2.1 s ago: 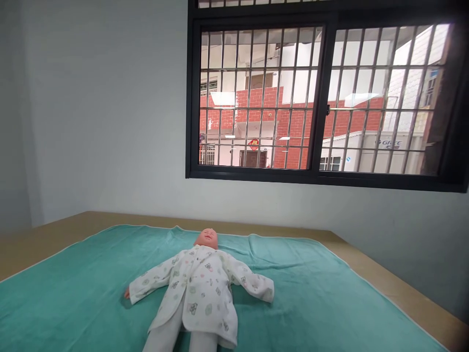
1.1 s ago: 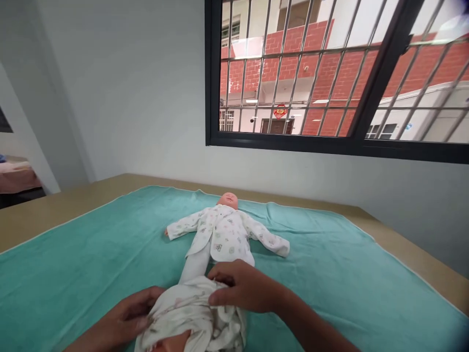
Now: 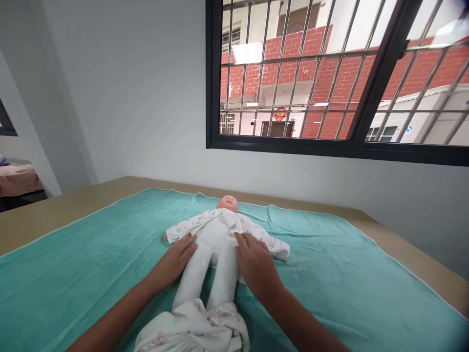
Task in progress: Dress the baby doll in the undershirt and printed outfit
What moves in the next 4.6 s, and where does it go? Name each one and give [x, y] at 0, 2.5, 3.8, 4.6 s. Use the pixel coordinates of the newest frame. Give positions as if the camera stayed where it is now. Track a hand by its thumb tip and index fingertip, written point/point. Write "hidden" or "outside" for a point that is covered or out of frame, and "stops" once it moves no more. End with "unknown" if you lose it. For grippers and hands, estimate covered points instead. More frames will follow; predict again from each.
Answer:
white printed baby pants: [193, 330] [226, 259] [218, 292] [222, 279]
left hand: [196, 246]/[197, 235] [212, 240]/[209, 250] [209, 250]/[207, 252] [210, 222]/[209, 227]
right hand: [239, 250]/[233, 238] [245, 248]/[239, 237] [242, 243]/[246, 253] [243, 227]/[248, 236]

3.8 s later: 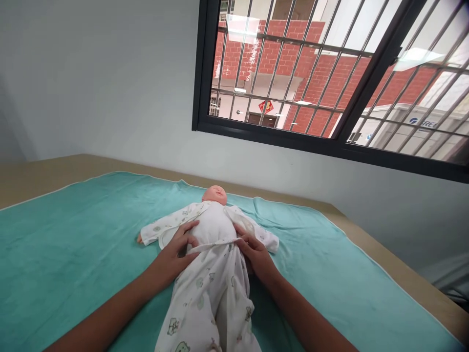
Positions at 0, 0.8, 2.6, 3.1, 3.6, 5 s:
white printed baby pants: [210, 298] [212, 281] [215, 260] [214, 259] [214, 258] [213, 253]
baby doll: [213, 230] [213, 230] [215, 222] [215, 221] stops
left hand: [199, 250]/[195, 251] [198, 216]/[197, 221] [197, 227]/[184, 231] [196, 233]/[184, 231] [193, 227]/[195, 225] [189, 210]/[197, 205]
right hand: [237, 240]/[239, 250] [236, 221]/[240, 231] [233, 240]/[241, 239] [231, 238]/[235, 233] [234, 234]/[237, 231] [240, 214]/[240, 215]

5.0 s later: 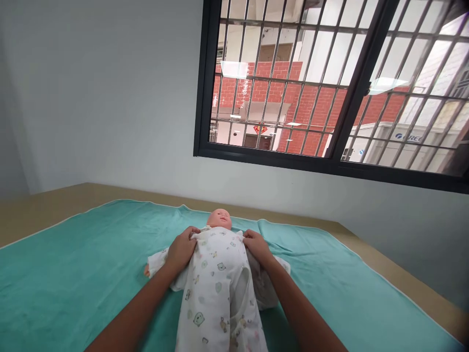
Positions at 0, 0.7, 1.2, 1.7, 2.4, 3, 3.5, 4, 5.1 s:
white printed baby pants: [219, 291] [219, 295] [220, 298] [220, 314] [222, 307] [220, 301] [218, 309] [216, 306] [202, 325]
right hand: [245, 242]/[245, 243] [239, 253]/[240, 241] [240, 260]/[237, 238] [238, 251]/[239, 244] [243, 252]/[240, 240] outside outside [222, 260]/[236, 262] [213, 253]/[222, 265]

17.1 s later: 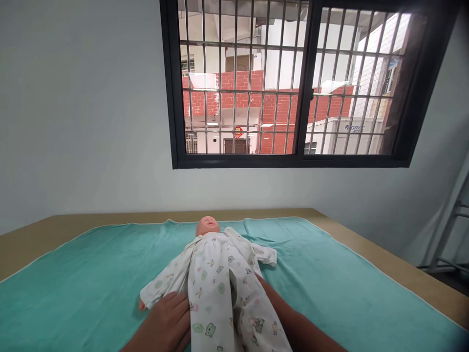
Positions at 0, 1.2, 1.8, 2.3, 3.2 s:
white printed baby pants: [226, 298] [219, 317] stops
white printed baby shirt: [210, 242] [212, 248] [211, 253] [218, 256] [216, 260]
left hand: [197, 322]/[194, 328] [160, 283]/[169, 267] [177, 278]/[180, 263] [233, 288]/[234, 287] [227, 271]/[227, 249]

